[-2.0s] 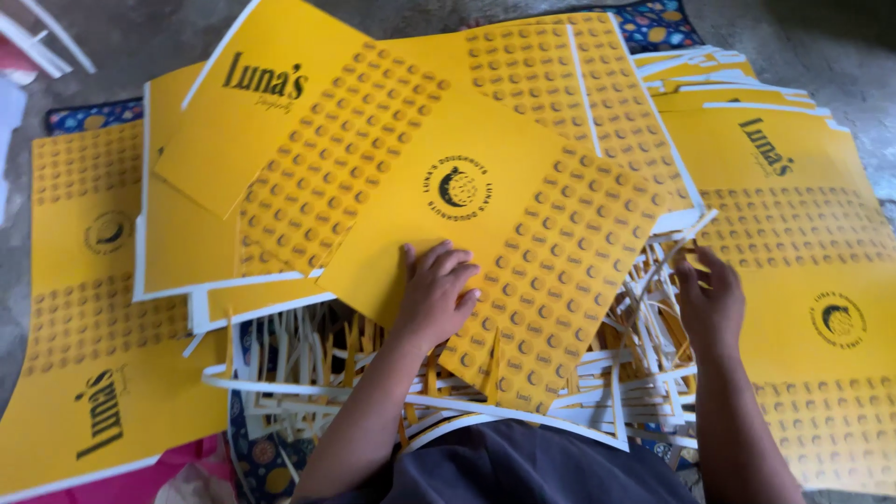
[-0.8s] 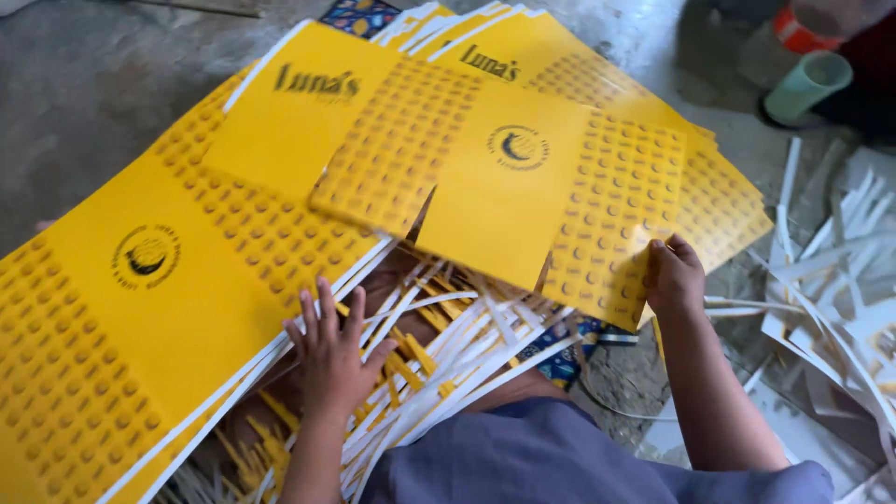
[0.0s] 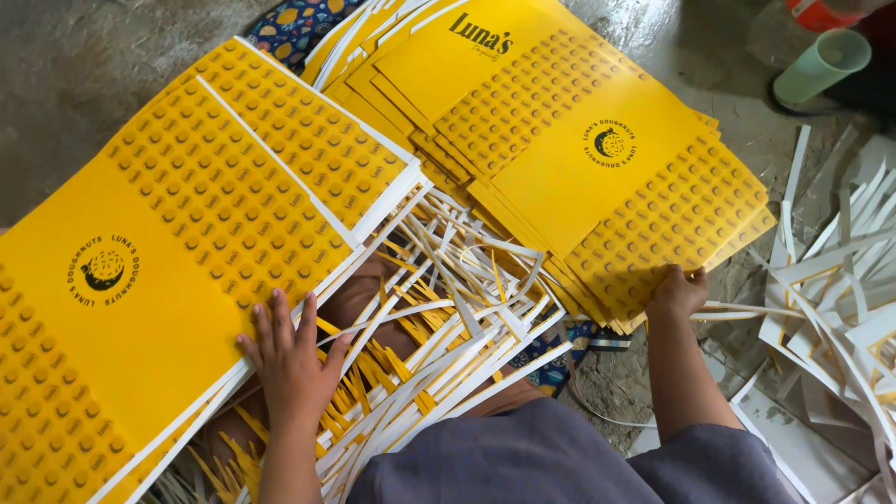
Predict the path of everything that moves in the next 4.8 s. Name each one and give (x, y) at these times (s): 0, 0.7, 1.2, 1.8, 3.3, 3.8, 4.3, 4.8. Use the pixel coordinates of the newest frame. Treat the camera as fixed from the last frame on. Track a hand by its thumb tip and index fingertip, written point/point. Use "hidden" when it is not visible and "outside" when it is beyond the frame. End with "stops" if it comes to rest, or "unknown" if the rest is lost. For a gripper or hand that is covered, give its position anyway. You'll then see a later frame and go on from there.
yellow printed doughnut box sheet: (567, 123) (381, 236) stops
yellow printed doughnut box sheet: (63, 308) (63, 308) (63, 308) (102, 280) (76, 306) (96, 294) (140, 259) (136, 280)
left hand: (347, 339)/(313, 296) (156, 496)/(76, 500) (182, 499)/(128, 493) outside outside outside outside outside
right hand: (678, 269)/(686, 264) (429, 249)/(437, 213) (221, 423)/(169, 409) (268, 317)/(246, 291) (112, 455)/(94, 402) (106, 433)/(105, 377) (111, 418)/(108, 367) (210, 426)/(214, 432)

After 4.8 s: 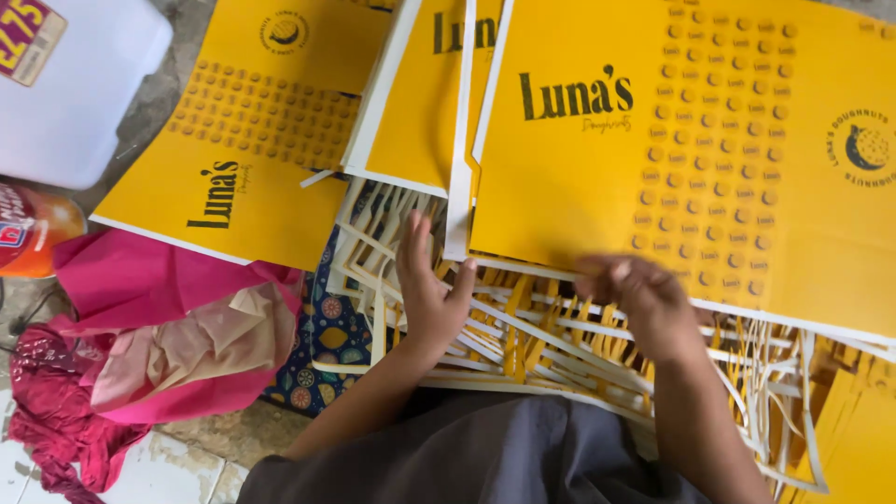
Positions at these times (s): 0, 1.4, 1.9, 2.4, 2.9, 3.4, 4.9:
yellow printed doughnut box sheet: (787, 154) (768, 195) (771, 194) (782, 191) (726, 201) (704, 171) (686, 175)
long white trim strip with yellow tabs: (456, 249) (578, 322) (610, 325) (625, 360) (594, 336) (653, 349) (637, 401)
left hand: (470, 259)/(426, 218) (570, 244)/(585, 219) (571, 234)/(581, 214) (564, 226)/(576, 208) (523, 222)/(535, 206) (676, 282)/(691, 245) (617, 248)/(629, 222)
right hand: (604, 263)/(578, 260) (658, 333)/(633, 349) (692, 345)/(654, 349) (684, 362)/(666, 375) (785, 393)/(763, 409) (712, 357)/(682, 382) (783, 450)/(758, 445)

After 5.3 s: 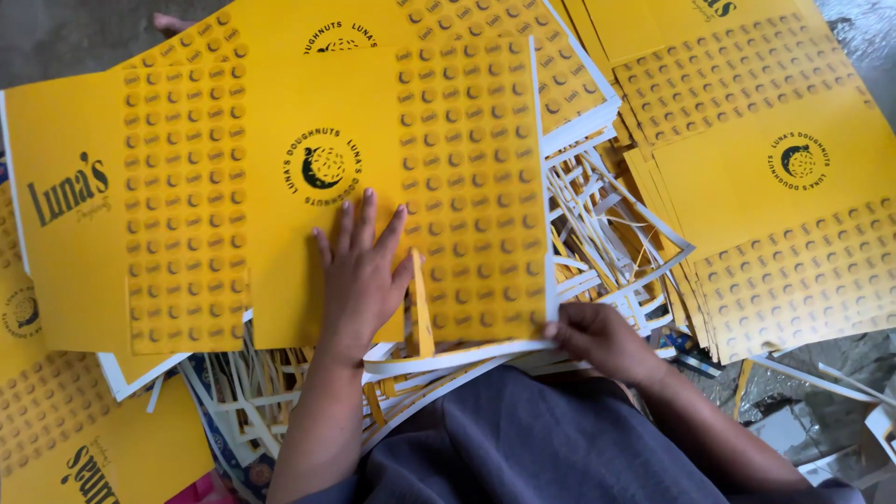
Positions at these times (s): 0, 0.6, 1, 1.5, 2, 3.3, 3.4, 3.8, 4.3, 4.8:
long white trim strip with yellow tabs: (448, 358) (441, 422) (443, 422) (447, 424) (448, 425) (454, 421) (455, 422) (461, 413) (595, 304) (595, 304)
left hand: (417, 254)/(404, 208) (410, 263)/(397, 224) (411, 270)/(400, 234) (409, 275)/(400, 238) (408, 276)/(401, 240) (406, 279)/(403, 244) (406, 280)/(401, 244) (404, 281)/(399, 241) (405, 258)/(397, 220) (417, 272)/(401, 226)
right hand: (544, 331)/(554, 345) (528, 346)/(540, 357) (522, 317)/(535, 336) (516, 284)/(530, 308) (541, 275)/(547, 295) (565, 191)/(573, 194) (576, 187)/(586, 189) (603, 199)/(613, 211) (524, 274)/(530, 270) (517, 289)/(523, 289)

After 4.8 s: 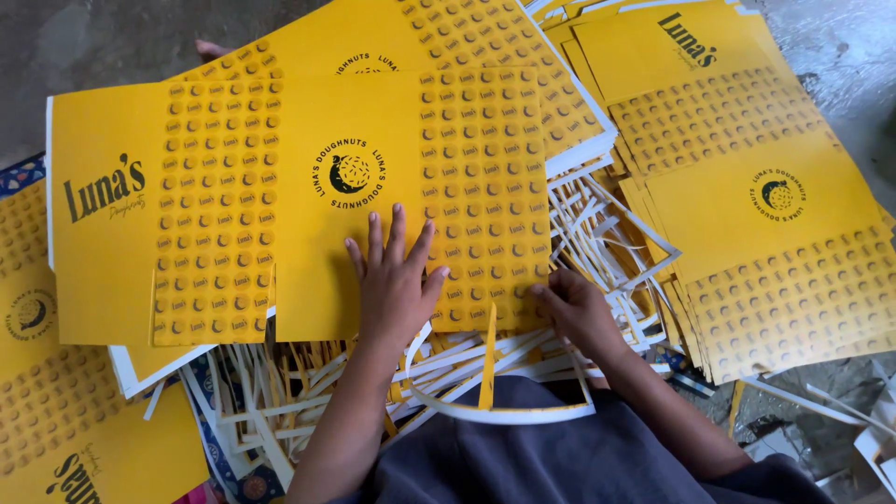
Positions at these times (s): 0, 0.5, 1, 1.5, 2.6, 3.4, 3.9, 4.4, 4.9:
yellow printed doughnut box sheet: (291, 206) (462, 182) (654, 138) (752, 148) (705, 165) (705, 165) hidden hidden hidden
yellow printed doughnut box sheet: (315, 49) (315, 49) (315, 49) (315, 49) (315, 49) (315, 49) (315, 49) (289, 132) (278, 132)
left hand: (444, 268)/(431, 225) (507, 305)/(498, 254) (534, 341)/(549, 298) (517, 328)/(527, 282) (358, 402)/(351, 354) (293, 314)/(260, 284) (238, 336)/(233, 304) (243, 323)/(245, 302) (206, 299)/(209, 309)
right hand: (533, 291)/(538, 292) (734, 257)/(735, 255) (763, 325)/(763, 325) (763, 346)/(779, 348) (563, 317)/(553, 302) (372, 298)/(358, 288) (359, 283)/(333, 256) (362, 269)/(341, 244) (351, 254)/(331, 247)

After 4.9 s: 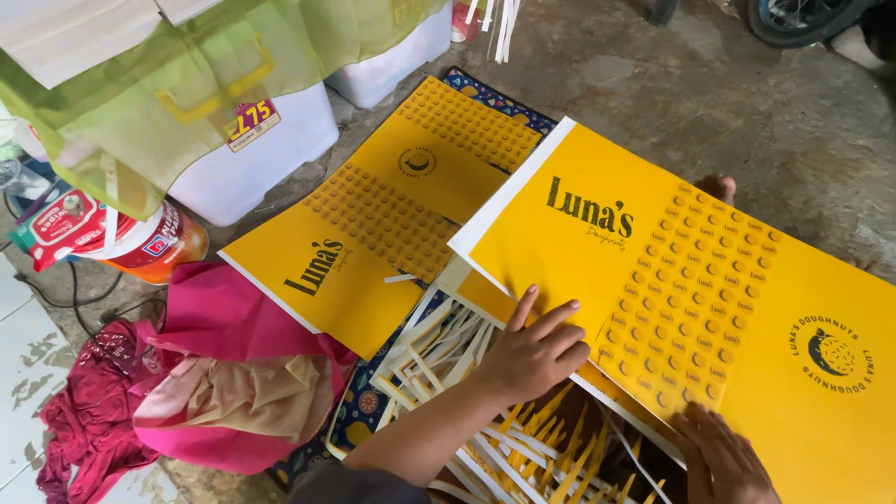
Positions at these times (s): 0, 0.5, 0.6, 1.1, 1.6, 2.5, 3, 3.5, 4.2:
yellow printed doughnut box sheet: (760, 319) (755, 324) (758, 325) (755, 327) (755, 322) (772, 343) (777, 387) (802, 322) (765, 300)
long white trim strip with yellow tabs: hidden hidden hidden hidden hidden hidden hidden (568, 479) (561, 459)
left hand: (583, 347)/(575, 353) (569, 351)/(571, 358) (574, 367)/(584, 362) (556, 370)/(549, 374) (539, 360)/(566, 365) (515, 309)/(446, 285) (491, 349)/(497, 305) (577, 482)/(573, 485) (513, 393)/(499, 403)
right hand: (680, 441)/(673, 415) (668, 430)/(665, 409) (668, 429)/(668, 410) (662, 439)/(663, 412) (658, 423)/(654, 404) (754, 469)/(752, 457) outside (705, 456)/(716, 435) (697, 455)/(696, 414)

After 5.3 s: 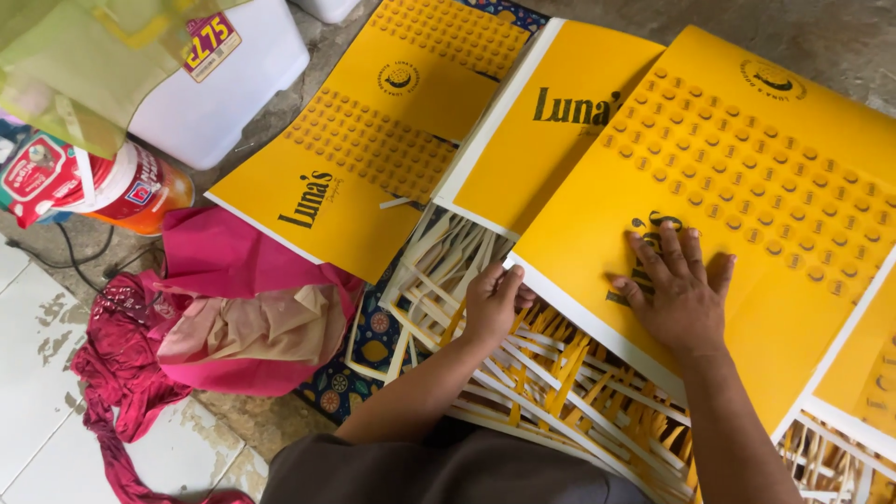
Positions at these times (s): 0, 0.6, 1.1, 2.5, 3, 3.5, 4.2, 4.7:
yellow printed doughnut box sheet: (756, 147) (809, 168) (830, 170) outside outside outside outside outside
long white trim strip with yellow tabs: (595, 325) (592, 301) (610, 316) (582, 320) (566, 292) (542, 296) (590, 244) (538, 245)
left hand: (520, 272)/(523, 286) (558, 283)/(554, 280) (601, 312)/(598, 318) (560, 294)/(560, 291) (570, 315)/(565, 302) (551, 310)/(542, 284) (636, 313)/(647, 294) (723, 337)/(747, 317)
right hand: (617, 285)/(631, 236) (627, 255)/(649, 219) (665, 276)/(672, 242) (678, 246)/(692, 218) (676, 245)/(695, 218) (691, 240)/(713, 214) (697, 408)/(677, 391) (703, 403)/(678, 401)

